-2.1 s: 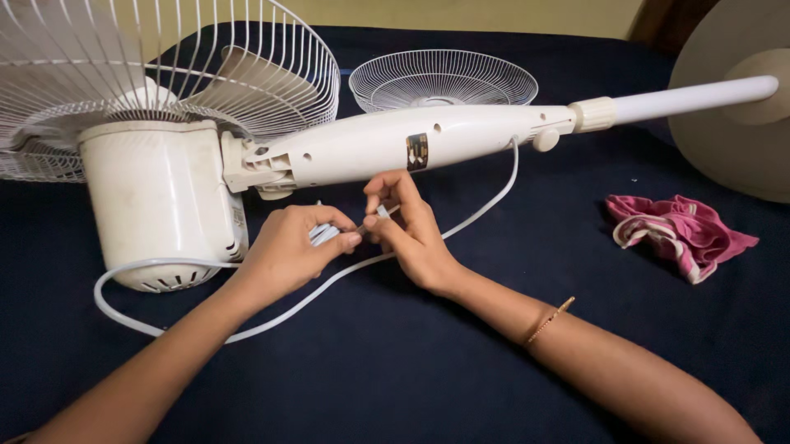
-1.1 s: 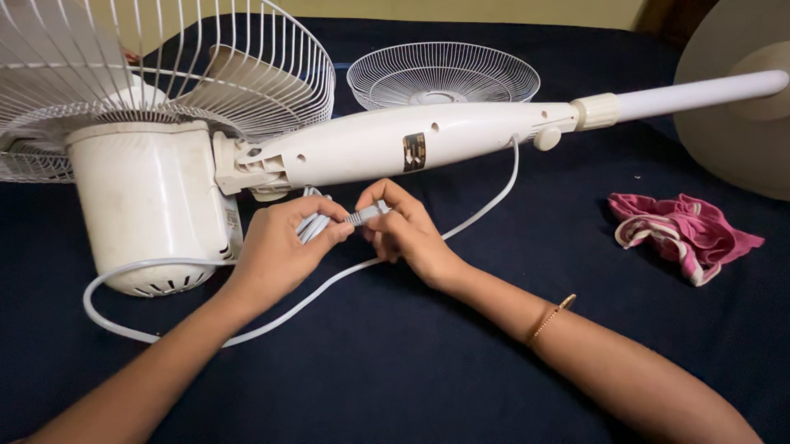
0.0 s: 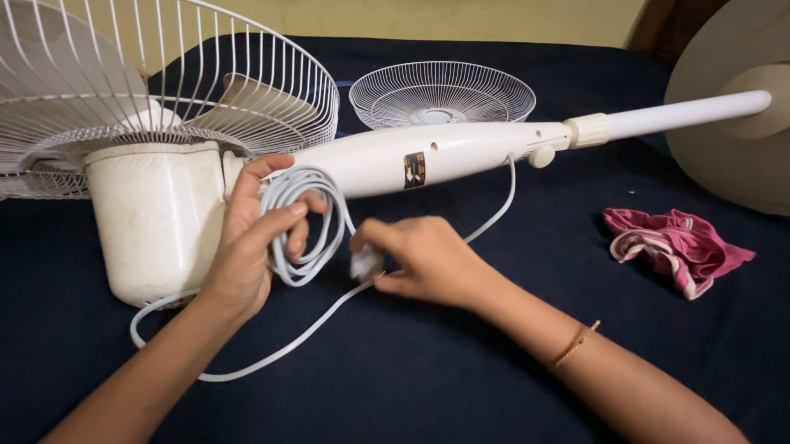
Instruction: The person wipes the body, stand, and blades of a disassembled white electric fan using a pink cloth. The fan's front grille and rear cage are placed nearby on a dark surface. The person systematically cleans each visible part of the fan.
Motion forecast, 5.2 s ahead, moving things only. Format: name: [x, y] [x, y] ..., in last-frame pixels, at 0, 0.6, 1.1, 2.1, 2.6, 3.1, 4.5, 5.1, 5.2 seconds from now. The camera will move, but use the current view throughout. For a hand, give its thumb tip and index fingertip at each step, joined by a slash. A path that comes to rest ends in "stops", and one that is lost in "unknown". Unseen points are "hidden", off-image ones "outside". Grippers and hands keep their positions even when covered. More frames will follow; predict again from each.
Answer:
white power cord with plug: [304, 224] [315, 235] [329, 237] [531, 137] [550, 157] [547, 156] [545, 163] [538, 185] [552, 185]
left hand: [300, 208]/[290, 163] [272, 194]/[290, 180] [297, 214]/[296, 192] [328, 222]/[339, 175] [415, 275]/[436, 233] [558, 162]/[567, 91] [526, 185]/[536, 154] [358, 170]/[350, 196] [339, 140]/[346, 165]
right hand: [374, 281]/[359, 248] [346, 295]/[360, 254] [359, 275]/[344, 248] [562, 122]/[550, 135] [584, 124]/[573, 139] [573, 131]/[567, 133] [573, 125]/[589, 126] [384, 295]/[378, 243] [382, 332]/[360, 277]

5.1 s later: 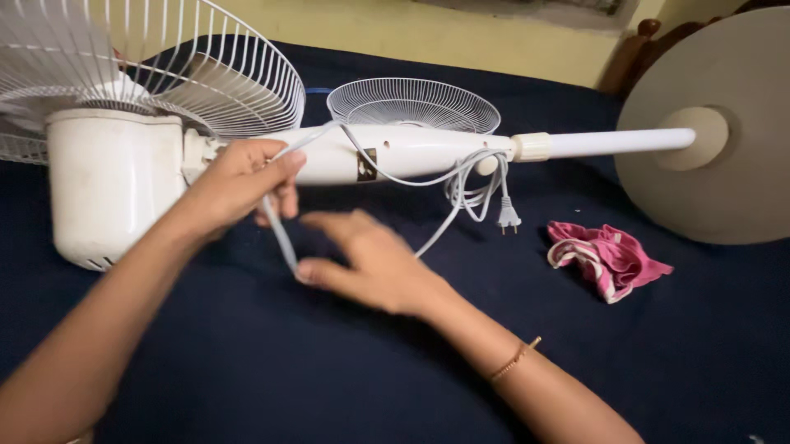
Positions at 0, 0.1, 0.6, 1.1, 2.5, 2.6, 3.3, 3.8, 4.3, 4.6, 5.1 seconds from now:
white power cord with plug: [469, 187] [474, 186] [544, 158] [538, 185] [482, 192] [483, 192] [513, 202] [516, 192] [514, 195] [515, 198] [516, 203]
left hand: [299, 157]/[294, 182] [281, 126]/[291, 152] [298, 111]/[276, 75] [462, 158]/[472, 104] [264, 150]/[270, 144] [278, 158]/[284, 151] [485, 177]/[476, 157] [485, 149]/[487, 124] [481, 150]/[480, 147] [470, 165]/[483, 139] [464, 184]/[482, 137]
right hand: [305, 273]/[309, 226] [295, 306]/[286, 255] [522, 103]/[483, 107] [533, 138]/[536, 136] [528, 177]/[534, 168] [523, 184]/[532, 178] [506, 162]/[517, 156] [503, 152]/[506, 140] [504, 152]/[501, 145] [505, 156]/[501, 147] [507, 170]/[497, 145]

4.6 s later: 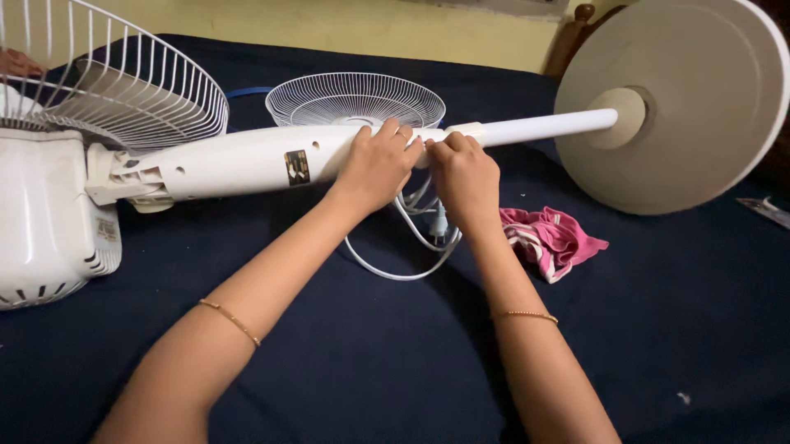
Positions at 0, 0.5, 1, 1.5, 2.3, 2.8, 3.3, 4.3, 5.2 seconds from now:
pink cloth: [551, 241] [551, 241] [551, 241] [526, 225] [161, 180] [304, 160] [203, 211] [112, 238] [165, 202]
left hand: [405, 171]/[414, 144] [399, 192]/[411, 143] [213, 177]/[225, 147] [127, 174]/[128, 146] [146, 213]/[145, 174] [167, 191]/[147, 185] [225, 200]/[274, 188] [106, 183]/[169, 169] [211, 231]/[214, 154]
right hand: [437, 160]/[432, 152] [440, 174]/[426, 150] [435, 173]/[425, 145] [539, 252]/[558, 240] [241, 177]/[214, 147] [374, 143]/[367, 137] [235, 181]/[227, 136] [193, 267]/[178, 210] [246, 215]/[229, 210]

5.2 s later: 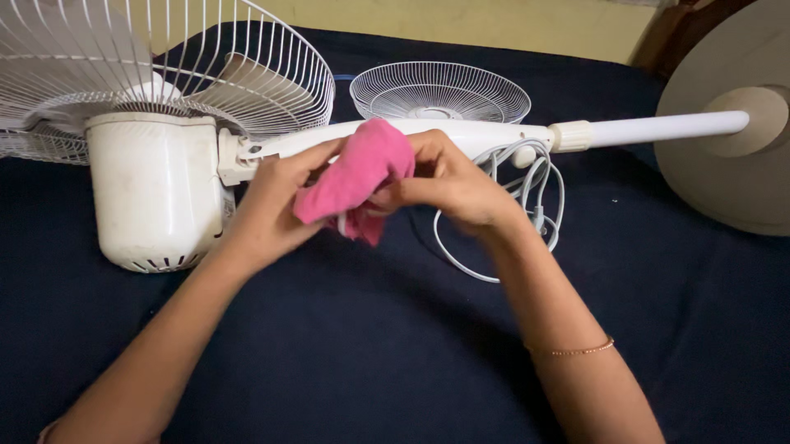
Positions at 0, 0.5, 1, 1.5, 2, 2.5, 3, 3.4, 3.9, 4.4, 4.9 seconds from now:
pink cloth: [360, 179] [338, 179] [360, 165] [442, 130] [396, 118] [236, 146] [264, 136] [288, 128] [264, 158] [147, 150] [136, 143]
left hand: [345, 207]/[353, 133] [297, 155]/[305, 147] [307, 150]/[307, 137] [315, 188]/[324, 124] [279, 161]/[274, 137] [209, 133]/[223, 127] [212, 143]/[218, 130] [206, 141]/[220, 136] [219, 163]/[181, 154] [116, 138]/[77, 160] [83, 107]/[100, 167]
right hand: [384, 194]/[369, 188] [386, 179]/[374, 110] [369, 178]/[368, 143] [445, 156]/[445, 107] [402, 145]/[393, 110] [252, 168]/[224, 140] [276, 224]/[274, 215] [305, 151]/[274, 112] [288, 187]/[254, 156] [192, 177]/[145, 135] [155, 179]/[135, 140]

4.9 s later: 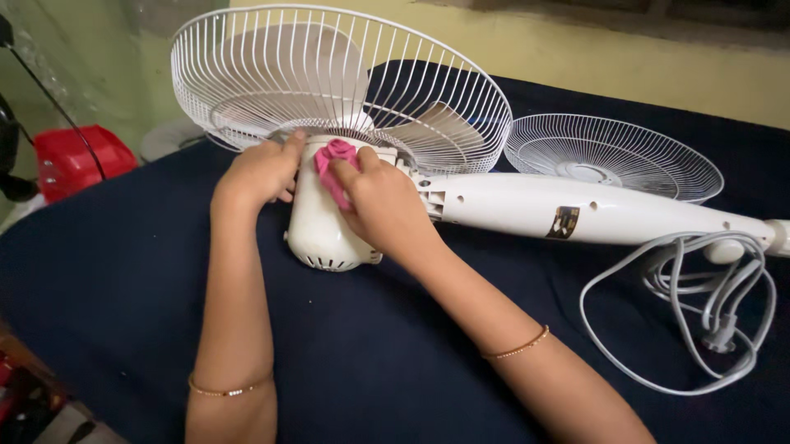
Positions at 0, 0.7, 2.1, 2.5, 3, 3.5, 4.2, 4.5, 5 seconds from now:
pink cloth: [338, 169] [340, 162] [410, 177] [397, 191] [454, 215] [396, 166] [407, 196] [457, 204] [423, 208]
left hand: [301, 131]/[297, 179] [308, 131]/[300, 164] [390, 182]/[393, 171] [376, 179]/[383, 176] [381, 179]/[384, 169] [379, 175]/[383, 165] [389, 163]/[395, 162] [391, 160]/[396, 156] [404, 173]/[413, 167]
right hand: [343, 201]/[338, 167] [361, 191]/[337, 163] [414, 179]/[433, 180] [417, 203]/[410, 205] [450, 234]/[448, 219] [407, 192]/[404, 180] [418, 214]/[395, 188] [473, 225]/[438, 216] [429, 225]/[407, 203]

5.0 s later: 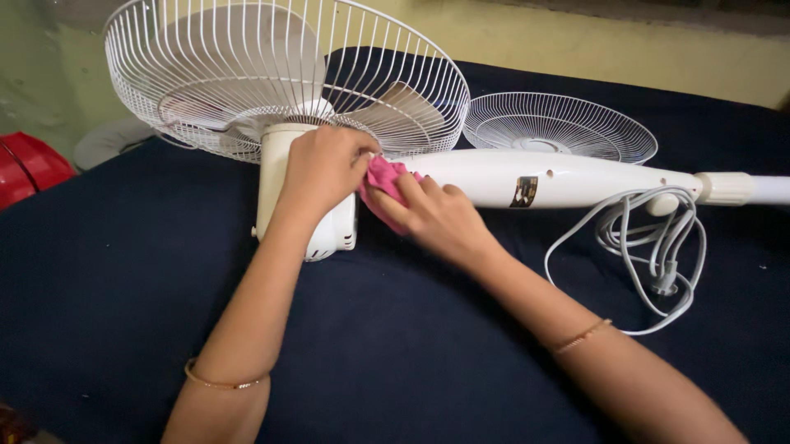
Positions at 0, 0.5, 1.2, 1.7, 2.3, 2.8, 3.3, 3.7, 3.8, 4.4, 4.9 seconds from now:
pink cloth: [388, 187] [431, 197] [431, 191] [440, 193] [420, 206] [417, 202] [413, 213] [416, 211] [418, 207] stops
left hand: [367, 155]/[376, 148] [389, 183]/[392, 161] [388, 188]/[390, 160] [389, 187]/[390, 160] [400, 192]/[406, 184] [382, 212]/[401, 172] [384, 212]/[410, 184] [388, 184]/[397, 179] [388, 186]/[395, 179] [392, 192]/[402, 179] [376, 216]/[405, 174]
right hand: [394, 204]/[371, 183] [442, 211]/[427, 193] [438, 218]/[429, 177] [440, 215]/[437, 186] [435, 223]/[430, 181] [430, 225]/[427, 183] [426, 240]/[412, 186] [429, 237]/[417, 187] [429, 233]/[422, 181] [425, 226]/[419, 179] [428, 236]/[426, 179]

